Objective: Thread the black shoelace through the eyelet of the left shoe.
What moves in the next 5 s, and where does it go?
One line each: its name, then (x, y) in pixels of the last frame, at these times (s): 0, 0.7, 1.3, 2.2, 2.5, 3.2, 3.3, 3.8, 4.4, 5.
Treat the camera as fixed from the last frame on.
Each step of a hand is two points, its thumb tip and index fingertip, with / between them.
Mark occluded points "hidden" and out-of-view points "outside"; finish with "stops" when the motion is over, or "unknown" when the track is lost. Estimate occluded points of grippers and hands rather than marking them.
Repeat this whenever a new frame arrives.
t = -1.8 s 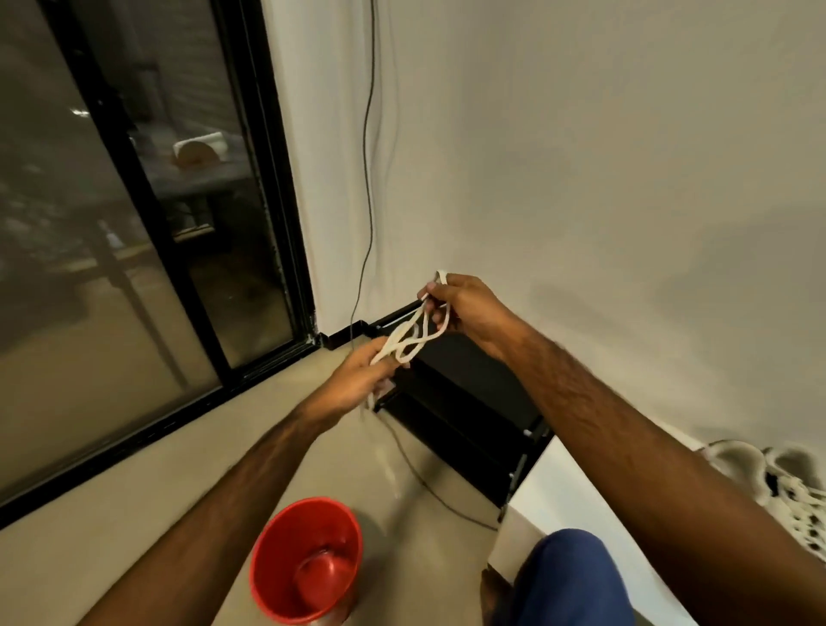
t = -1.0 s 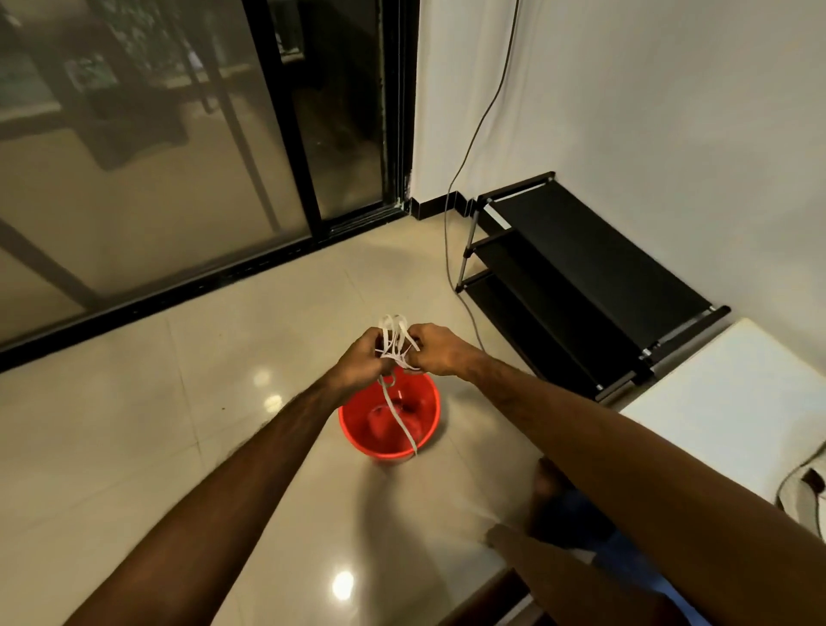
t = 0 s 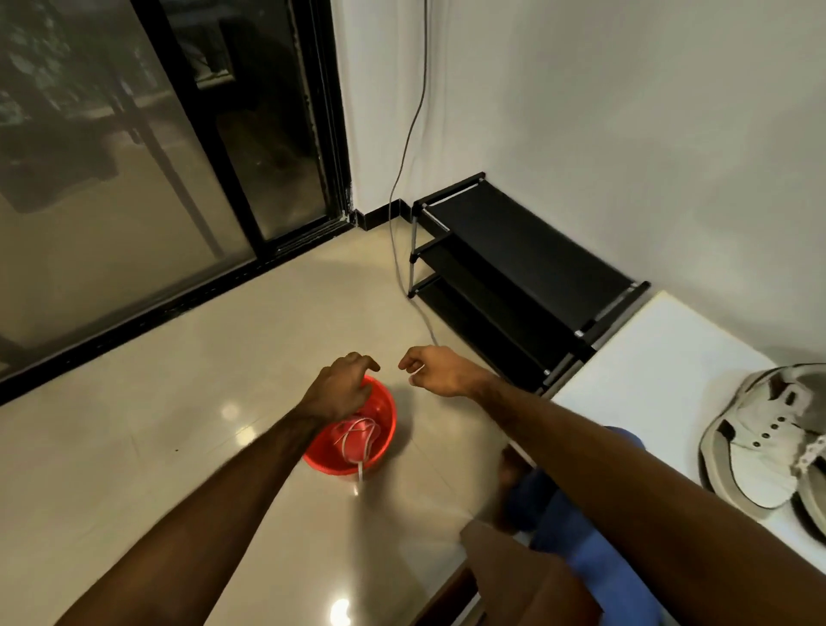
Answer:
left hand: (366, 387)/(375, 366) (768, 390)/(786, 358) (817, 472)/outside outside outside outside outside (792, 426)/(810, 425) (784, 440)/(812, 438) (749, 456)/(775, 457)
right hand: (415, 379)/(404, 366) (791, 419)/(785, 385) outside outside outside outside outside outside outside/(823, 453) (797, 471)/(792, 463)

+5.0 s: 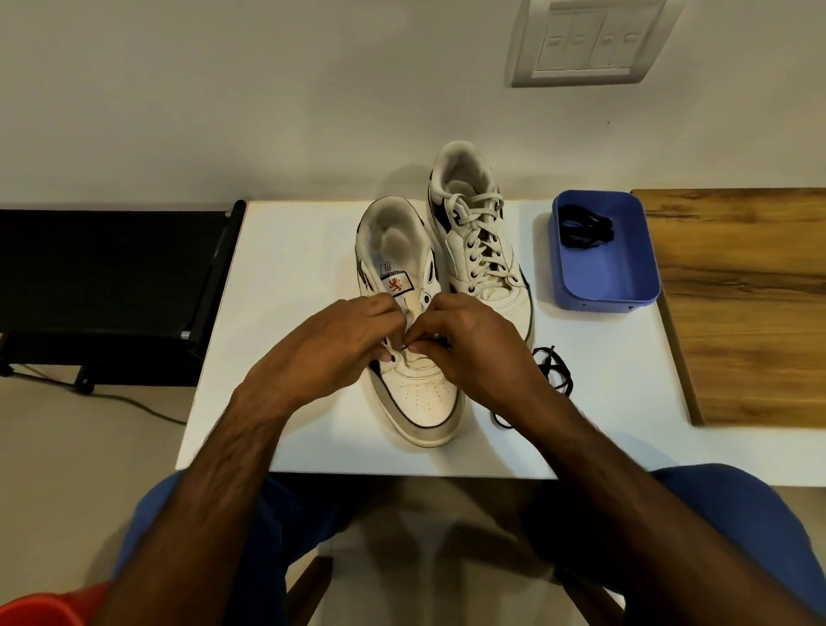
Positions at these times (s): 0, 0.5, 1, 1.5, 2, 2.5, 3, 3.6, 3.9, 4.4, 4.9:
black shoelace: (547, 372) (541, 380) (543, 379) (545, 380) (545, 380) (541, 382) (427, 366) (538, 384) (538, 383) (538, 383) (430, 367)
left hand: (382, 356)/(393, 343) (384, 365)/(384, 351) (386, 372)/(385, 352) (389, 379)/(393, 339) (382, 375)/(380, 354) (365, 378)/(378, 357) (371, 377)/(378, 358) (372, 375)/(374, 354) (370, 377)/(371, 361) (370, 369)/(362, 372) (367, 363)/(353, 363)
right hand: (411, 346)/(403, 341) (406, 356)/(397, 354) (396, 356)/(391, 350) (401, 358)/(396, 335) (397, 372)/(397, 351) (391, 376)/(384, 367) (439, 276)/(432, 269) (386, 370)/(384, 365) (384, 374)/(386, 365) (377, 381)/(376, 362) (396, 378)/(387, 335)

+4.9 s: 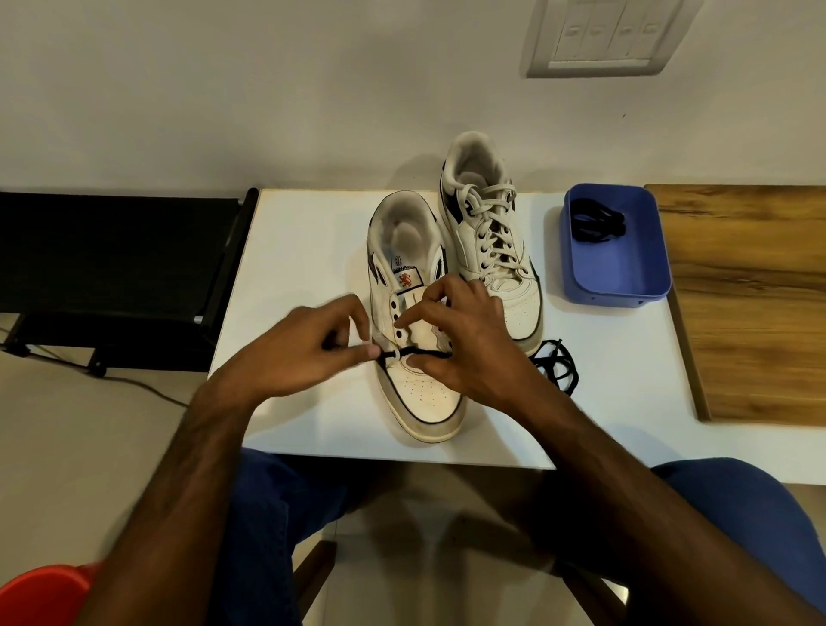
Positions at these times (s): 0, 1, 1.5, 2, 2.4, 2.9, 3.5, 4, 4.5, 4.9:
black shoelace: (439, 355) (431, 356) (423, 354) (385, 355) (378, 334) (453, 359) (455, 323) (408, 295) (385, 303) (426, 311)
left hand: (377, 349)/(363, 348) (360, 302)/(358, 323) (396, 364)/(383, 361) (398, 336)/(371, 340) (363, 310)/(355, 327) (368, 325)/(366, 316) (451, 335)/(436, 335) (369, 278)/(373, 265) (339, 279)/(334, 287) (441, 322)/(444, 292)
right hand: (405, 365)/(398, 322) (406, 375)/(397, 321) (407, 375)/(398, 322) (406, 375)/(398, 322) (406, 376)/(398, 323) (480, 336)/(474, 329) (468, 329)/(466, 331) (490, 277)/(484, 304) (479, 285)/(468, 313) (458, 319)/(443, 314)

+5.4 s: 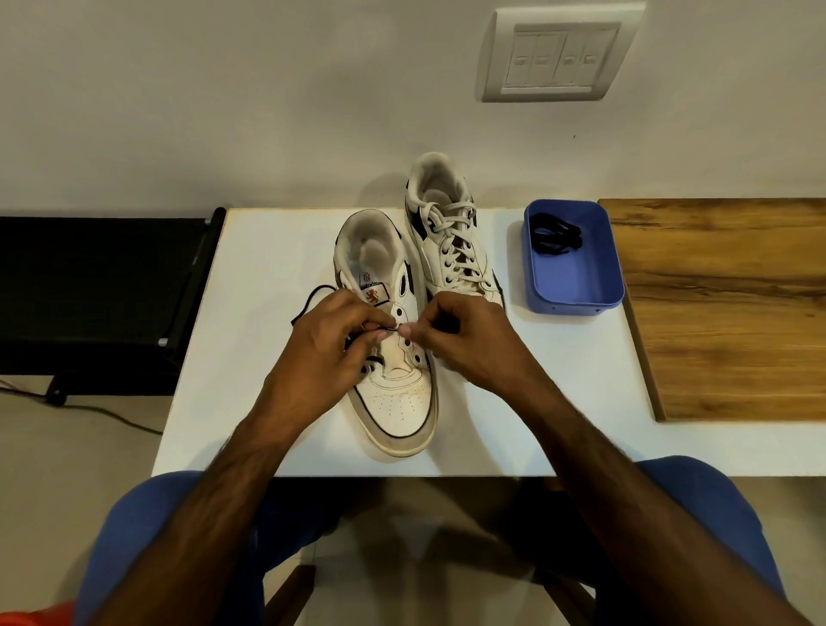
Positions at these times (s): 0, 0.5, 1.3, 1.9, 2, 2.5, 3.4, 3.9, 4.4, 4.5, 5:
black shoelace: (377, 329) (307, 342) (304, 349) (304, 349) (303, 348) (303, 350) (395, 358) (407, 354) (438, 332) (440, 350) (436, 327)
left hand: (378, 337)/(388, 326) (395, 363)/(397, 357) (407, 365)/(406, 359) (407, 365)/(410, 354) (406, 365)/(409, 356) (403, 361)/(406, 361) (432, 401)/(423, 343) (434, 397)/(424, 341) (432, 399)/(420, 350) (432, 395)/(421, 350) (432, 390)/(420, 346)
right hand: (398, 335)/(421, 338) (402, 359)/(423, 349) (423, 355)/(426, 356) (432, 360)/(431, 359) (430, 361)/(430, 361) (422, 364)/(424, 361) (451, 335)/(457, 334) (426, 358)/(435, 343) (485, 283)/(471, 290) (476, 287)/(463, 303) (451, 316)/(452, 314)

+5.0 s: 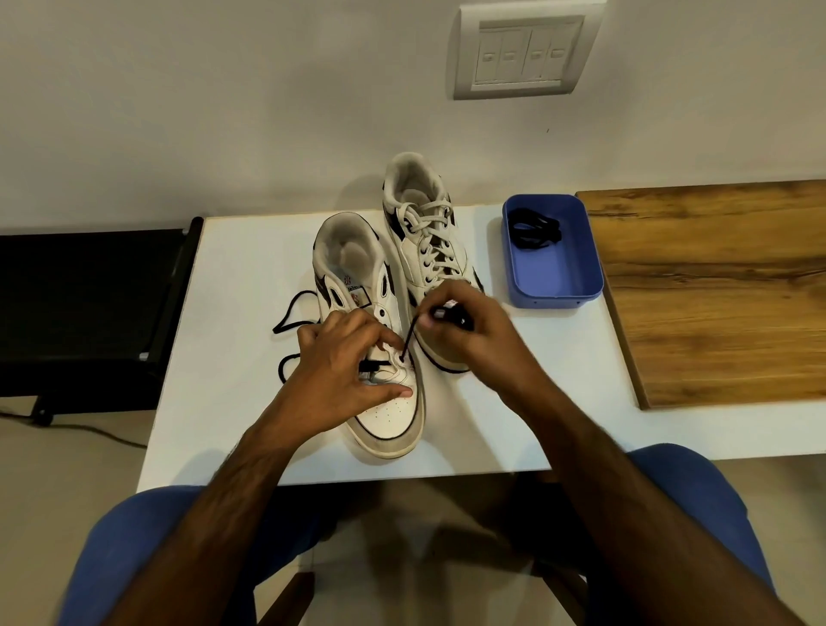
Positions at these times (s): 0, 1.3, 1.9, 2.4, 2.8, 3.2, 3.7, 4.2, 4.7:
black shoelace: (416, 328) (418, 325) (431, 346) (417, 342) (407, 355) (423, 318) (421, 333) (364, 367) (341, 375)
left hand: (414, 391)/(402, 348) (413, 393)/(400, 349) (414, 391)/(400, 348) (412, 392)/(394, 346) (412, 393)/(398, 347) (410, 395)/(395, 348) (386, 366)/(376, 329) (307, 326)/(310, 328) (243, 280)/(257, 283)
right hand: (430, 316)/(430, 314) (434, 309)/(433, 311) (406, 355)/(410, 351) (397, 357)/(403, 339) (406, 358)/(403, 348) (427, 318)/(420, 321) (395, 342)/(402, 341) (410, 323)/(408, 323) (398, 300)/(398, 305)

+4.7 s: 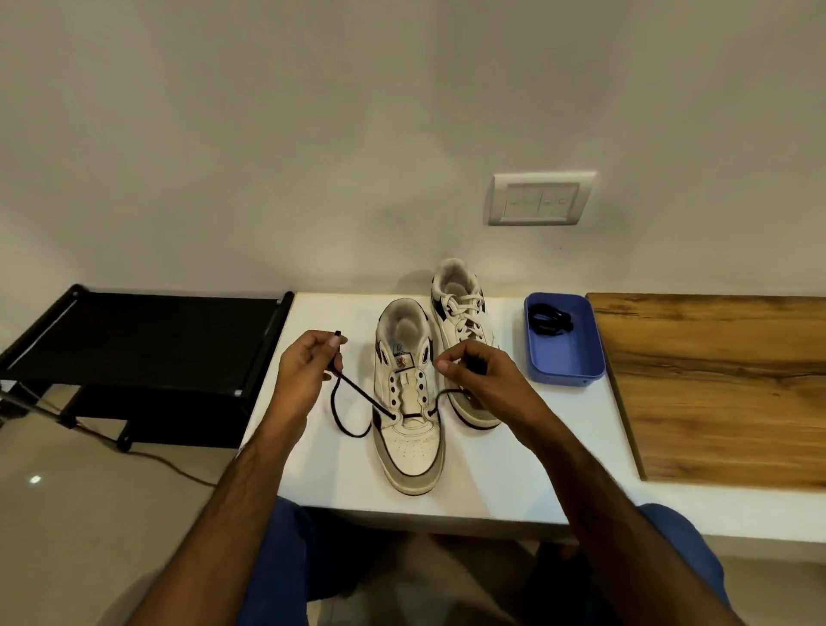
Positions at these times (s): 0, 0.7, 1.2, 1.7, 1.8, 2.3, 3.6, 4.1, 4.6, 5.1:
black shoelace: (394, 413) (452, 290) (469, 269) (485, 230) (453, 223) (420, 376) (499, 419) (502, 422) (395, 418) (408, 426)
left hand: (334, 340)/(343, 342) (327, 150)/(363, 154) outside outside outside (251, 125)/(286, 145) (391, 409)/(380, 416) (380, 403)/(374, 422) (341, 409)/(333, 416) (302, 352)/(344, 342)
right hand: (440, 362)/(440, 366) (414, 174)/(400, 185) outside unknown

